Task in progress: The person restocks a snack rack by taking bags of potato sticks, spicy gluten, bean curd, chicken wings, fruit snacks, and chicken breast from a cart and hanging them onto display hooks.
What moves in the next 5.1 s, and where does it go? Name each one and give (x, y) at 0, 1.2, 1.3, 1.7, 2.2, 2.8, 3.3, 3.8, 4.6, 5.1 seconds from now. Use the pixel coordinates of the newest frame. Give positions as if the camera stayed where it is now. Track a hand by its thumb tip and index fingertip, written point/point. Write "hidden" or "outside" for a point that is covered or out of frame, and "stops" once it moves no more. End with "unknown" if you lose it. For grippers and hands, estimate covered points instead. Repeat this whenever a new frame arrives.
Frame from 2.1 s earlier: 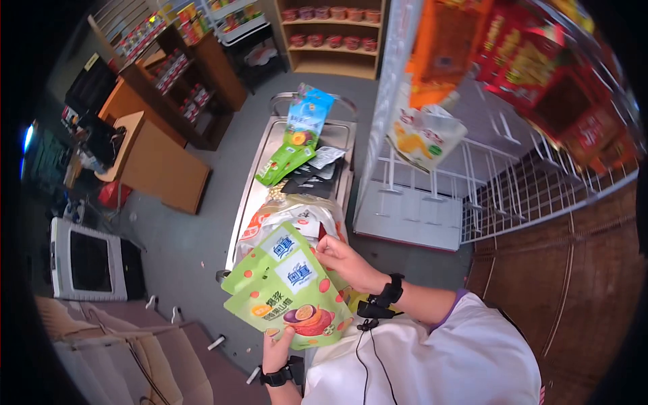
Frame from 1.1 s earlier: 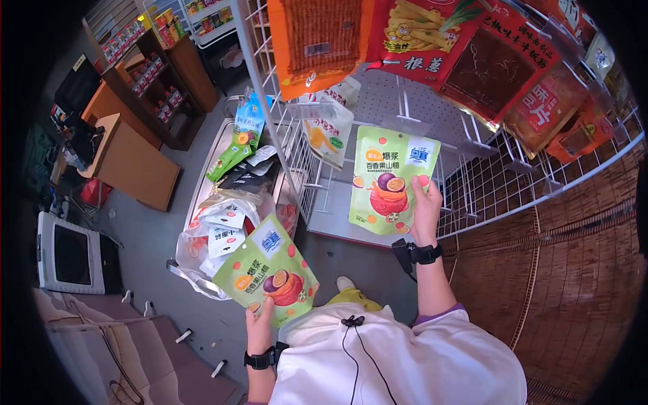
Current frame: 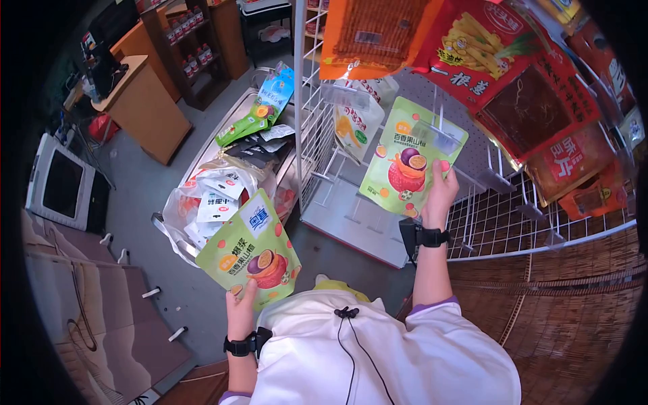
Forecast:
light green passion fruit hawthorn pouch: (412, 158) (421, 108) stops
light green passion fruit hawthorn pouch: (251, 253) (297, 244) (327, 220) (412, 176) (416, 165) (409, 149) stops
blue prune pouch: (273, 96) (273, 96) (273, 96) (273, 96) (273, 96) (273, 96) (273, 96) (273, 90) (227, 75) (199, 277)
left hand: (254, 283)/(249, 273) (273, 284)/(274, 270) (269, 278)/(270, 263) (272, 275)/(277, 267) (276, 275)/(280, 268) (231, 277)/(236, 269) (188, 281)/(193, 275) (179, 272)/(182, 269) (162, 254)/(161, 246) (172, 309)/(183, 272)
right hand: (438, 162)/(433, 159) (323, 231)/(314, 222) (358, 205)/(351, 198) (438, 177)/(434, 174) (442, 170)/(438, 167) (434, 174)/(439, 175) (248, 168)/(249, 166) (283, 91)/(287, 96) (238, 68)/(242, 66) (201, 255)/(198, 249)

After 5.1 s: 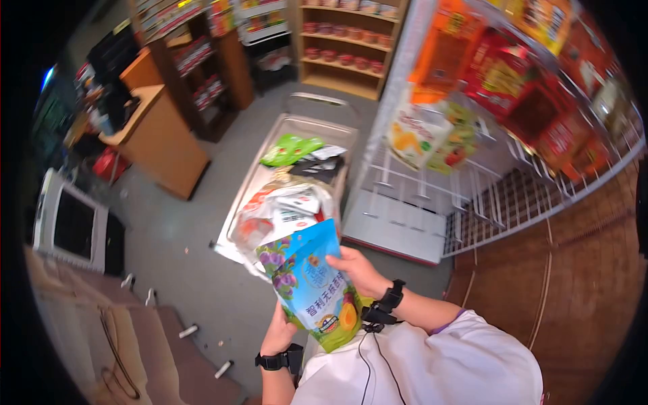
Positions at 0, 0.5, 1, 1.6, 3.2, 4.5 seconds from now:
blue prune pouch: (316, 283) (376, 279) (449, 253) (493, 199) (490, 160) (489, 137)
blue prune pouch: hidden (348, 280) (419, 258) (407, 258) (398, 265) (489, 188)
left hand: (301, 320)/(289, 285) (362, 297)/(356, 282) (433, 270)/(430, 262) (416, 272)/(410, 266) (407, 280)/(400, 274) (424, 272)/(420, 265)
right hand: (327, 257)/(317, 254) (402, 255)/(392, 244) (468, 231)/(463, 227) (512, 189)/(510, 187) (512, 156)/(511, 154) (505, 184)/(501, 182)

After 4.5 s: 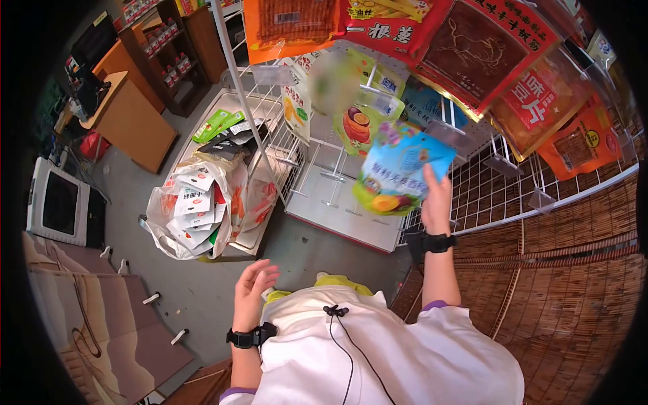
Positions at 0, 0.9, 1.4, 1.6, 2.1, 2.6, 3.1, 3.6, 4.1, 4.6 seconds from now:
blue prune pouch: (403, 170) (423, 138) stops
black and orange Orleans chicken breast pouch: hidden hidden hidden hidden hidden hidden (210, 146) (216, 135) (182, 115) (124, 256)
left hand: (264, 273)/(269, 262) (260, 274)/(264, 267) (215, 276)/(222, 270) (181, 277)/(187, 272) (162, 279)/(164, 275) (162, 276)/(164, 273) (158, 248)/(161, 245) (155, 236)/(158, 234) (155, 236)/(155, 232) (153, 290)/(149, 245)
right hand: (428, 167)/(423, 162) (445, 144)/(443, 140) (345, 188)/(346, 189) (264, 203)/(264, 204) (190, 170)/(191, 161) (212, 137)/(205, 132) (209, 150)/(211, 133) (218, 147)/(215, 138) (200, 107)/(197, 107) (138, 241)/(128, 240)

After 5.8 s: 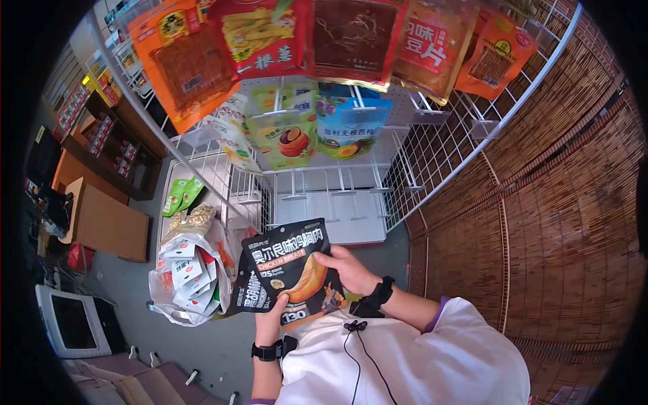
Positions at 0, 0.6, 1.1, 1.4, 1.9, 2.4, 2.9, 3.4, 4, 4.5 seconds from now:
black and orange Orleans chicken breast pouch: (295, 271) (444, 159) (435, 150) (432, 147) (411, 123) (438, 105) (438, 105) (438, 105) (438, 105) hidden
black and gray pepper chicken breast pouch: (253, 291) (281, 280) (303, 271) (300, 271) (296, 276) (312, 270) (350, 237) (413, 152) (410, 144) (412, 135)
right hand: (317, 253)/(307, 252) (443, 157)/(438, 150) (441, 145)/(435, 137) (438, 140)/(432, 134) (420, 119)/(419, 112) (389, 174)/(385, 172) (364, 216)/(357, 215) (435, 141)/(430, 140) (432, 132)/(427, 132) (420, 163)/(427, 162)

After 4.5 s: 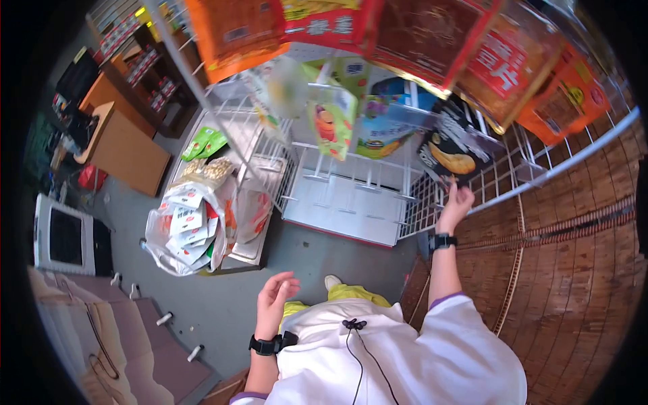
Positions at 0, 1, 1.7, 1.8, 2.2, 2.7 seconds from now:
bunch of bright green snack packets: (205, 144) (205, 144) (204, 145) (205, 145) (197, 134) (138, 182)
left hand: (286, 282)/(291, 274) (164, 318)/(165, 312) (164, 280)/(167, 278) (162, 275)/(165, 273) (153, 273)/(155, 269) (111, 256)/(105, 233)
right hand: (455, 184)/(462, 186) (188, 181)/(193, 176) (195, 156)/(197, 156) (196, 155)/(198, 156) (185, 129)/(185, 129) (113, 170)/(113, 166)

